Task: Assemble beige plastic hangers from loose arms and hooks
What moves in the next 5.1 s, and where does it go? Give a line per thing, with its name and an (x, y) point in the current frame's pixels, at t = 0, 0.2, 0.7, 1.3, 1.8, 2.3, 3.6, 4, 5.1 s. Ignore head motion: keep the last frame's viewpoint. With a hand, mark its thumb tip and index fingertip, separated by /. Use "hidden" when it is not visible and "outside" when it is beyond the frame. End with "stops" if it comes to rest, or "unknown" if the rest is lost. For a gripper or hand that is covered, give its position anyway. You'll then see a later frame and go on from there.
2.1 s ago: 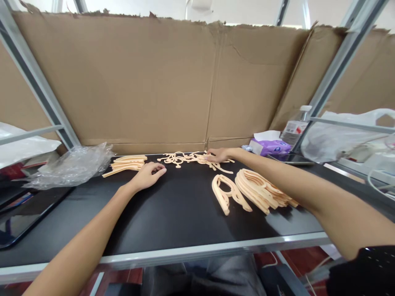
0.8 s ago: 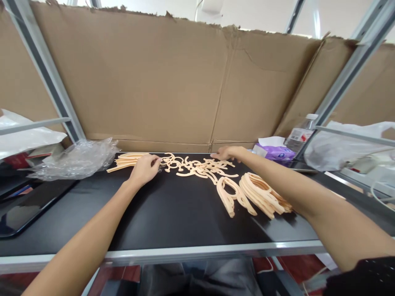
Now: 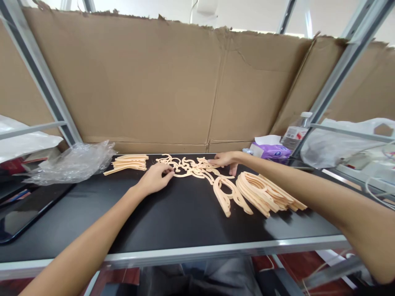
pile of beige hanger hooks: (192, 167) (190, 167) (190, 166) (187, 166) (182, 165) stops
left hand: (173, 172)/(174, 173) (181, 180)/(183, 179) (180, 179)/(182, 178) (180, 178)/(182, 178) (179, 179)/(181, 177) (182, 176)/(182, 175) (206, 204)/(204, 197) (210, 207)/(208, 192) (260, 215)/(255, 192)
right hand: (204, 163)/(214, 164) (197, 159)/(206, 158) (227, 180)/(223, 172) (212, 174)/(207, 158) (198, 183)/(194, 161) (221, 159)/(221, 156) (325, 176)/(313, 182) (315, 179)/(308, 175) (313, 182)/(308, 178)

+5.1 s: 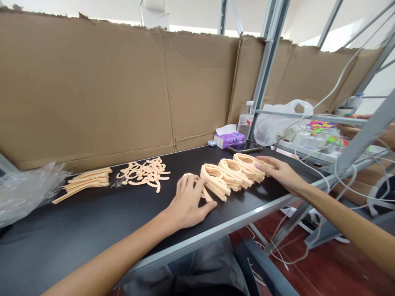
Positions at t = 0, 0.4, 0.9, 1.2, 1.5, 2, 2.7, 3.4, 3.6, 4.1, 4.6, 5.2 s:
bunch of folded beige hangers: (227, 175) (227, 175) (226, 175) (226, 175) (226, 175) (223, 173) (216, 167) (201, 157) (199, 155) (195, 154) stops
left hand: (216, 204)/(211, 184) (223, 205)/(211, 174) (229, 202)/(217, 176) (228, 201)/(217, 176) (228, 200)/(217, 176) (225, 196)/(214, 174) (212, 188)/(204, 168) (198, 172)/(192, 157) (195, 169)/(189, 154) (192, 164)/(188, 151) (169, 161)/(166, 152) (105, 185)/(108, 176)
right hand: (255, 163)/(254, 160) (254, 173)/(253, 158) (254, 185)/(250, 161) (251, 183)/(248, 162) (250, 182)/(248, 162) (247, 180)/(245, 161) (235, 176)/(236, 157) (217, 164)/(219, 148) (214, 161)/(216, 147) (211, 158)/(214, 144) (212, 158)/(218, 140) (150, 185)/(151, 179)

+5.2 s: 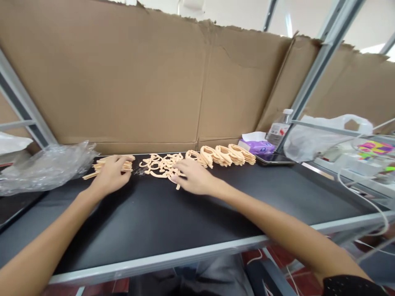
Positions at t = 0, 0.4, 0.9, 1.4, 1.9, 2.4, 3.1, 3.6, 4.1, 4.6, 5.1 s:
beige hanger arm: (101, 173) (102, 173) (107, 170) (108, 171) (110, 174) (124, 189) (121, 191) (116, 196) (125, 187) (128, 184) (135, 182)
beige hanger hook: hidden hidden hidden hidden hidden hidden (149, 177) (144, 179) (140, 184) (151, 170) (156, 159)
left hand: (129, 169)/(132, 161) (122, 172)/(128, 164) (113, 175)/(119, 167) (116, 172)/(119, 170) (126, 173)/(125, 174) (140, 183)/(142, 183) (137, 184)/(141, 183) (138, 189)/(138, 187) (139, 185)/(140, 187) (146, 179)/(147, 183) (153, 183)/(153, 185)
right hand: (174, 178)/(174, 171) (182, 181)/(181, 185) (185, 174)/(183, 177) (183, 176)/(181, 179) (175, 179)/(173, 181) (146, 185)/(144, 180) (149, 189)/(148, 187) (147, 190)/(150, 191) (151, 184)/(147, 187) (152, 178)/(150, 180) (154, 172)/(153, 169)

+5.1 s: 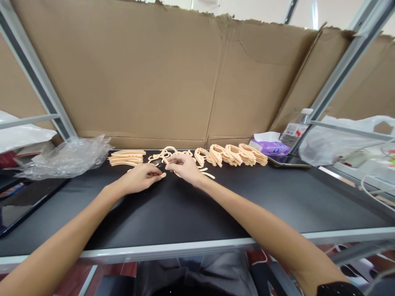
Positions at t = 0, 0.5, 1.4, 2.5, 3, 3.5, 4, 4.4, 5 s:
beige hanger arm: (147, 174) (154, 182) (164, 185) (167, 184) (172, 179) stops
beige hanger hook: (168, 154) (187, 171) (188, 173) (190, 173) (191, 173) (191, 173) (191, 174) (192, 171) (190, 174)
left hand: (164, 176)/(163, 179) (171, 185)/(171, 186) (178, 191)/(181, 195) (179, 191)/(178, 194) (180, 191)/(181, 193) (179, 191)/(184, 194) (178, 190)/(185, 193) (180, 191)/(186, 194) (179, 192)/(187, 196)
right hand: (165, 167)/(165, 163) (178, 179)/(181, 180) (183, 187)/(185, 185) (188, 189)/(188, 187) (189, 189)/(189, 185) (188, 189)/(189, 184) (190, 190)/(190, 189) (190, 186)/(190, 184) (186, 191)/(189, 186)

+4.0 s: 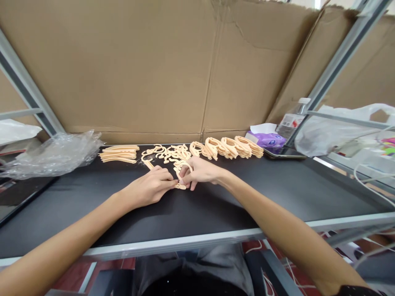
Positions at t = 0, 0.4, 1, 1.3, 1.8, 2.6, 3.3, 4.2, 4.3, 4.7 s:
beige hanger arm: (164, 174) (164, 174) (164, 174) (165, 174) (165, 175) (146, 170) (146, 169) stops
beige hanger hook: (184, 169) (185, 166) (183, 169) (184, 168) (184, 170) (169, 165) (165, 160) (163, 158) stops
left hand: (171, 185)/(178, 188) (173, 186)/(179, 189) (172, 187)/(180, 191) (173, 187)/(181, 190) (175, 187)/(179, 190) (165, 174)/(164, 176) (163, 170)/(164, 169) (163, 169)/(163, 170) (163, 170)/(163, 170) (161, 167)/(162, 167)
right hand: (183, 185)/(183, 184) (183, 181)/(183, 178) (179, 187)/(182, 181) (179, 186)/(181, 180) (181, 185)/(182, 186) (193, 169)/(187, 170) (198, 160)/(194, 163) (194, 166)/(194, 171) (194, 166)/(194, 171) (192, 164)/(190, 169)

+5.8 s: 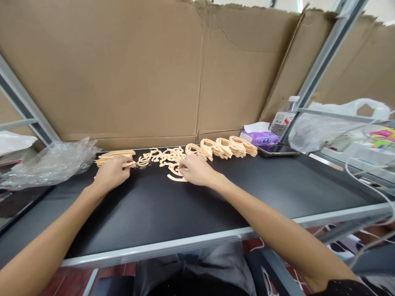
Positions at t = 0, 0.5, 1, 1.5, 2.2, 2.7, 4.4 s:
beige hanger arm: (115, 170) (115, 172) (113, 169) (113, 165) (102, 157) (103, 154) (96, 172)
beige hanger hook: (141, 160) (142, 161) (140, 162) (138, 160) (128, 145) (137, 141) (127, 157)
left hand: (128, 169)/(134, 167) (132, 166)/(132, 170) (124, 169)/(135, 167) (130, 165)/(128, 163) (127, 152)/(127, 148) (132, 155)/(131, 146) (130, 166)/(131, 164)

